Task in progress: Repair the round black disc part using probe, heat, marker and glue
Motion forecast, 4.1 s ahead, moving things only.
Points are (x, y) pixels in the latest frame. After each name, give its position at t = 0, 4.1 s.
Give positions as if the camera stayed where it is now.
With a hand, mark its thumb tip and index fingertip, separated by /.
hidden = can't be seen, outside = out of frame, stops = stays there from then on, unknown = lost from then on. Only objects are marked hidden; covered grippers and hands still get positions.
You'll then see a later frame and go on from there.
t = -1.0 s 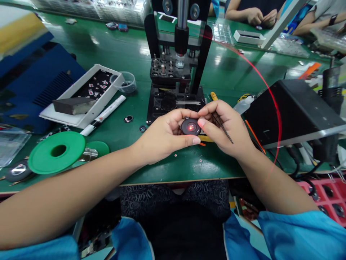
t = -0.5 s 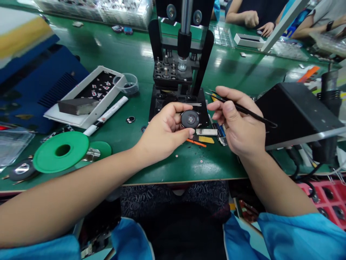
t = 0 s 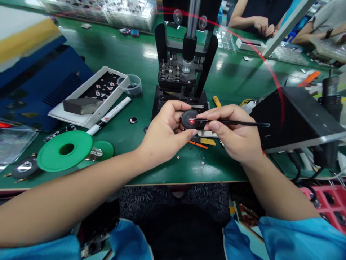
round black disc part: (190, 120) outside
black tweezers: (234, 122) (227, 101)
left hand: (197, 133)/(189, 110) outside
right hand: (206, 125)/(205, 118) (213, 100)/(213, 94)

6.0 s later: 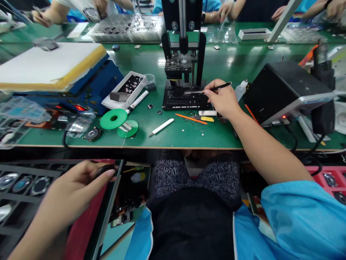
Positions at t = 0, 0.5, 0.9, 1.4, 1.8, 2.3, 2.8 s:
round black disc part: (105, 170) (193, 103) (191, 101) stops
black tweezers: (217, 88) (227, 79) (217, 91) (217, 94) (215, 94) (216, 94) (221, 81)
left hand: (119, 165)/(100, 174) (195, 105)/(199, 98) (190, 105)/(197, 96) (190, 105)/(198, 97) (191, 104)/(198, 98) (193, 104)/(199, 97) (191, 103)/(196, 97)
right hand: (205, 92)/(204, 92) (208, 77)/(212, 83) (198, 97)/(196, 97) (198, 102)/(196, 101) (198, 102)/(195, 101) (197, 102)/(196, 101) (205, 86)/(207, 85)

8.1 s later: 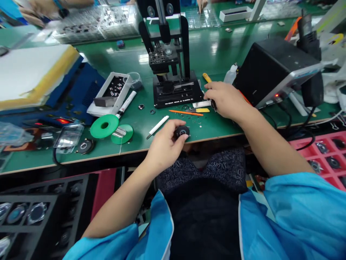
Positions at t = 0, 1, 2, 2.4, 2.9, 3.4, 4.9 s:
black tweezers: (213, 103) (208, 110) stops
right hand: (210, 100)/(204, 101) (226, 113)/(229, 101) (226, 113)/(232, 101) (227, 113)/(231, 102) stops

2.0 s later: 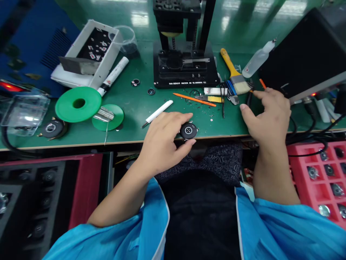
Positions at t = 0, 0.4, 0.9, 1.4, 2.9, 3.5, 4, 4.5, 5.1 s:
white pen-shaped tool: (158, 113) (158, 113) (158, 113) (158, 113) (158, 113) (158, 113) (158, 113) (159, 111) (167, 91)
left hand: (191, 138)/(193, 117) (189, 136)/(195, 117) (188, 136)/(198, 116) (188, 136)/(198, 116) (189, 137)/(193, 115) (191, 138)/(189, 128) (191, 137)/(190, 126) (160, 118)/(158, 110) (183, 112)/(179, 102)

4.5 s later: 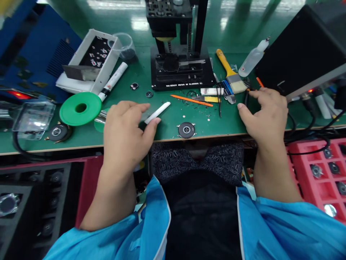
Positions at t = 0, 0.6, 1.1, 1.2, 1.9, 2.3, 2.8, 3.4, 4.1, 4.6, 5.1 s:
white pen-shaped tool: (157, 113) (162, 93) (181, 104) (183, 103) (192, 102) stops
black and orange cutting pliers: (248, 92) (248, 92) (248, 92) (248, 92) (248, 92) (248, 92) (248, 92) (249, 97) (272, 89) (272, 89) (268, 91)
left hand: (158, 119)/(157, 112) (179, 112)/(176, 104) (194, 121)/(189, 114) (194, 120)/(191, 114) (197, 118)/(197, 113) (196, 118)/(198, 114) stops
right hand: (239, 107)/(247, 93) (243, 106)/(247, 94) (249, 105)/(249, 95) (249, 106)/(249, 96) (248, 105)/(249, 96) (248, 105)/(248, 97) (245, 108)/(250, 94) (245, 113)/(249, 99) (273, 117)/(279, 92) (272, 108)/(271, 92) (260, 110)/(265, 91)

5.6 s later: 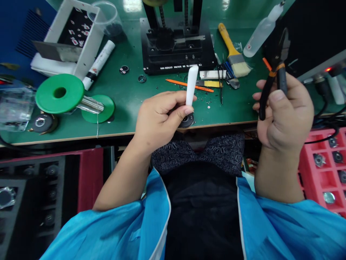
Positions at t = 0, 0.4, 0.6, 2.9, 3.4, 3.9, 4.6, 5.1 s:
white pen-shaped tool: (191, 87) (192, 86) (192, 87) (194, 94) (195, 94) (195, 94) (190, 87) (191, 89)
black and orange cutting pliers: (276, 72) (254, 76) (244, 77) (215, 82) (224, 72) (234, 60) (234, 65) (233, 70)
left hand: (196, 106)/(197, 102) (196, 107)/(197, 102) (197, 107)/(198, 103) (202, 115)/(202, 110) (201, 113)/(201, 111) (200, 115)/(201, 113) (198, 109)/(197, 104) (197, 109)/(198, 107)
right hand: (265, 95)/(275, 72) (241, 102)/(252, 71) (227, 111)/(239, 68) (231, 102)/(220, 56) unknown

